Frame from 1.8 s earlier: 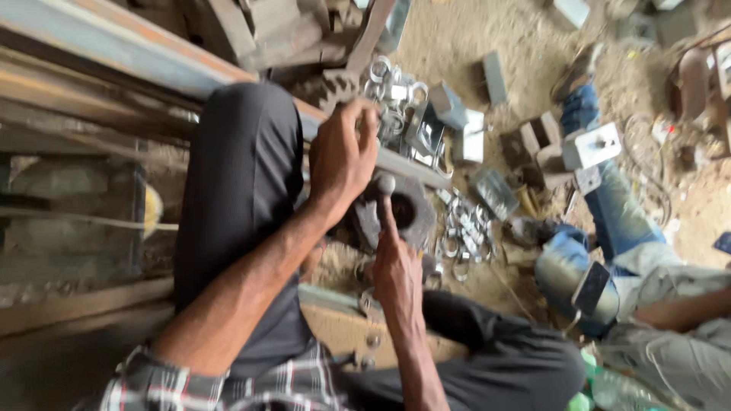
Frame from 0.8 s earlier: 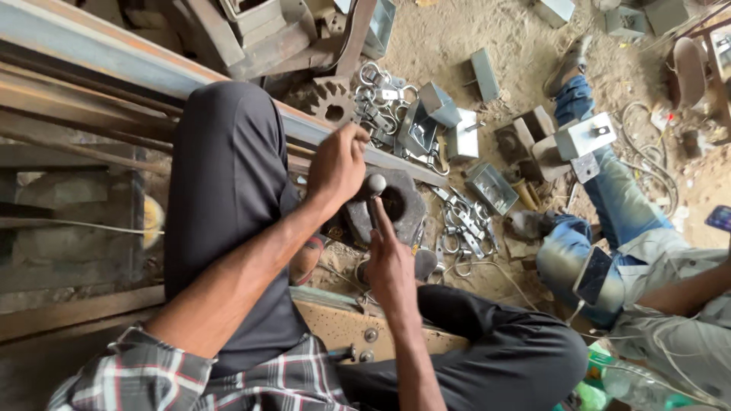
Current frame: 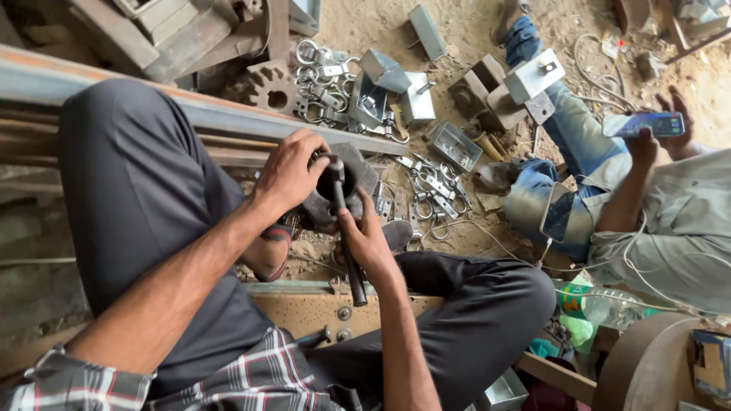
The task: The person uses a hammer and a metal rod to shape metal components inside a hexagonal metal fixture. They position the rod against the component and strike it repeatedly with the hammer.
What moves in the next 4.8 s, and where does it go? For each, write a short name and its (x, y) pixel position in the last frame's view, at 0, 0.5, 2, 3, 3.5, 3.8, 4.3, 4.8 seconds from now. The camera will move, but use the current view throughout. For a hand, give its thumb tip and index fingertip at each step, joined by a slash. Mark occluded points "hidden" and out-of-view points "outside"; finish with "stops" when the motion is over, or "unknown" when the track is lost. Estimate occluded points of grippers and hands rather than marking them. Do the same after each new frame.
small steel hammer with dark handle: (344, 217) (346, 234) (346, 222) stops
small square metal plate with hole: hidden hidden hidden hidden hidden outside (499, 331) (361, 195)
left hand: (328, 158)/(322, 151) (365, 197)/(360, 172) (331, 185)/(327, 155) (326, 209)/(336, 168) unknown
right hand: (345, 210)/(360, 184) (392, 188)/(387, 188) (368, 193)/(378, 173) outside outside outside (493, 337)/(481, 338) (365, 196)/(361, 202)

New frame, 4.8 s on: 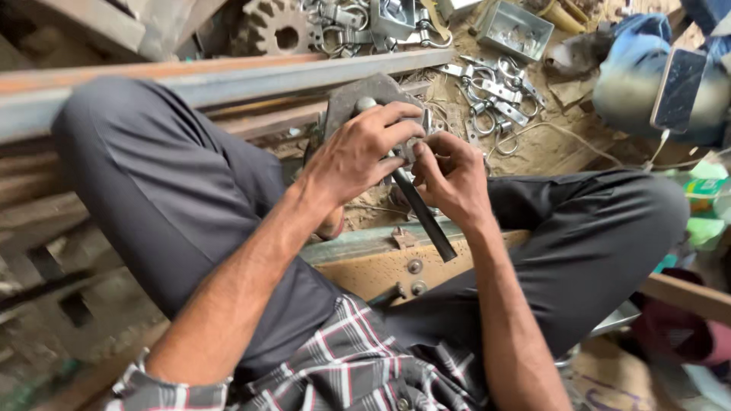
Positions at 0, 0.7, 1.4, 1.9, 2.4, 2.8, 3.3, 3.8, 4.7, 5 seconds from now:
small square metal plate with hole: (415, 146) (423, 134) (414, 141) (407, 144) (403, 150) (402, 149) (402, 152) (402, 153) (399, 145) (394, 147)
left hand: (402, 163)/(420, 134) (418, 157)/(423, 123) (409, 155)/(411, 136) (404, 157)/(409, 141) (393, 156)/(402, 140) (396, 158)/(402, 143) (398, 162)/(402, 148) (396, 161)/(402, 148) (397, 157)/(399, 133) (399, 162)/(408, 136)
right hand: (419, 147)/(415, 154) (434, 134)/(422, 146) (424, 142)/(421, 137) (421, 148)/(419, 140) (415, 152)/(414, 151) (417, 148)/(419, 146) (414, 154)/(414, 152) (427, 148)/(422, 157) (406, 150)/(410, 147) (409, 153)/(409, 150)

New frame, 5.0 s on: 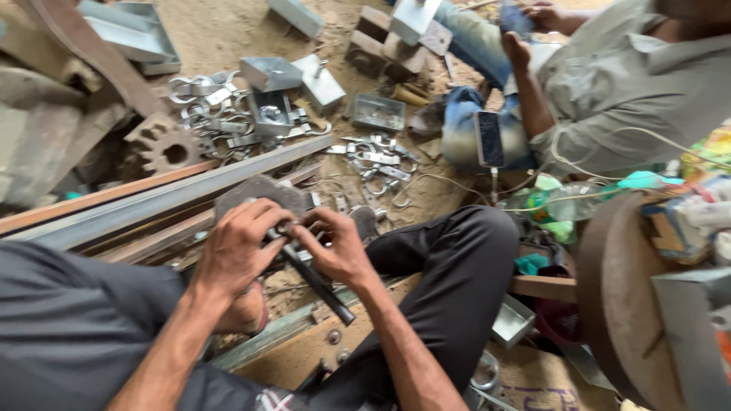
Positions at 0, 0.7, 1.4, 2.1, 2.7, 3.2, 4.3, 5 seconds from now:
small steel hammer with dark handle: (296, 261) (296, 261) (296, 261) (296, 261) (296, 261) (290, 251) (319, 229) (308, 226)
short metal punch rod with flared head: (308, 378) (308, 378) (308, 378) (308, 378) (308, 378) (308, 378) (308, 378) (332, 368)
left hand: (289, 240)/(291, 216) (292, 235)/(284, 212) (286, 232)/(285, 216) (285, 230)/(287, 219) (274, 226)/(272, 215) (263, 203)/(263, 193) (289, 245)/(284, 239) (327, 366)/(329, 333)
right hand: (297, 229)/(298, 226) (299, 236)/(295, 212) (295, 239)/(294, 216) (295, 240)/(294, 218) (289, 257)/(305, 220) (302, 257)/(305, 242) (325, 225)/(328, 212) (316, 226)/(320, 209)

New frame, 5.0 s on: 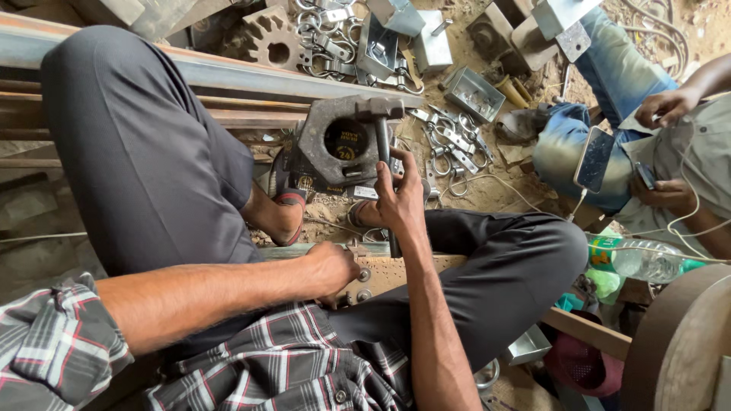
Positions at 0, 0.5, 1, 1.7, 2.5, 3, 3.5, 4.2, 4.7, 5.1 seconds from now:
short metal punch rod with flared head: (342, 299) (344, 279) (348, 256) (345, 123) (366, 126) (370, 128) (372, 128) (372, 129) (361, 118) (364, 115)
left hand: (329, 301)/(342, 274) (332, 302)/(342, 280) (344, 275)/(332, 265) (353, 142)/(350, 121) (370, 145)/(366, 116) (372, 148)/(370, 119) (373, 148)/(371, 120) (372, 149)/(370, 125) (365, 136)/(363, 118) (370, 137)/(365, 112)
right hand: (382, 164)/(390, 151) (367, 173)/(388, 153) (373, 168)/(393, 155) (374, 167)/(390, 151) (386, 155)/(387, 149) (384, 154)/(386, 148) (384, 155)/(385, 147) (380, 160)/(391, 139) (383, 162)/(394, 130) (384, 161)/(392, 129)

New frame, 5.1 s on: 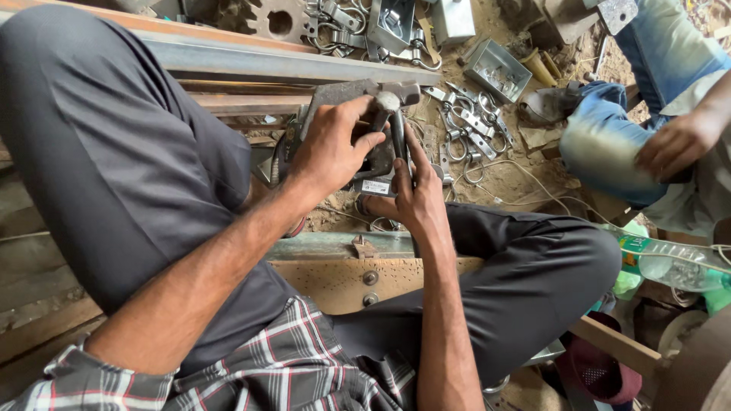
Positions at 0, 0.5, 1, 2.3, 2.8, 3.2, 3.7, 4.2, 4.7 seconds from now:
small steel hammer with dark handle: (399, 139) (399, 141) (400, 142) (400, 146) (400, 148) (398, 147) (399, 150) (496, 177) (492, 198)
short metal punch rod with flared head: (380, 116) (383, 123) (387, 125) (390, 129) (389, 131) (390, 134) (393, 137) (388, 156) (382, 149)
left hand: (383, 135)/(378, 105) (388, 142)/(381, 120) (391, 149)/(388, 123) (391, 151)/(391, 128) (391, 152)/(389, 127) (390, 154)/(391, 133) (391, 156)/(396, 139) (386, 167)/(397, 148) (386, 162)/(392, 142)
right hand: (397, 162)/(408, 124) (397, 159)/(408, 121) (394, 157)/(406, 124) (392, 159)/(407, 129) (391, 163)/(407, 133) (392, 161)/(405, 138) (393, 158)/(399, 138) (467, 211)/(515, 168) (479, 227)/(534, 192)

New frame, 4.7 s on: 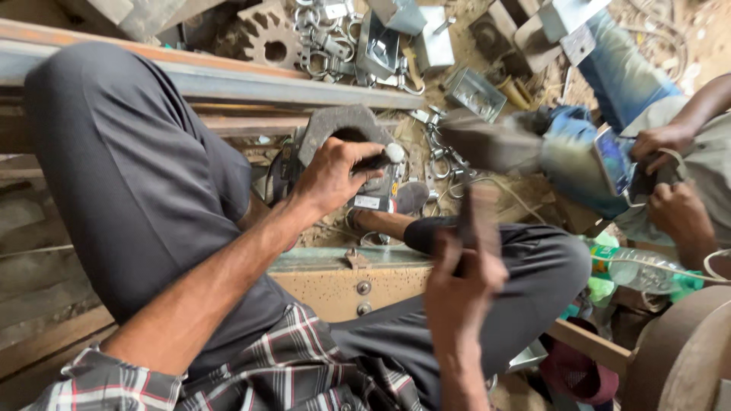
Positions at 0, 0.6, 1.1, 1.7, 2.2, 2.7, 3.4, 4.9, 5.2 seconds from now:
small steel hammer with dark handle: (474, 194) (422, 186) (460, 178) (451, 210) (499, 189) (431, 206) (399, 220) (442, 223) (455, 186)
short metal punch rod with flared head: (377, 160) (371, 159) (372, 157) (371, 172) (366, 155) (346, 166) (345, 164) (364, 172) (364, 166)
left hand: (382, 171)/(386, 153) (383, 168)/(386, 154) (380, 165)/(381, 153) (377, 175)/(379, 157) (375, 175)/(373, 155) (359, 178)/(360, 160) (361, 177)/(357, 158) (366, 176)/(368, 161) (372, 177)/(367, 157)
right hand: (464, 220)/(508, 186) (430, 208)/(452, 155) (442, 219)/(474, 168) (432, 241)/(465, 198) (463, 233)/(516, 196) (418, 232)/(440, 195) (389, 239)/(410, 205) (402, 232)/(406, 235) (436, 227)/(432, 226)

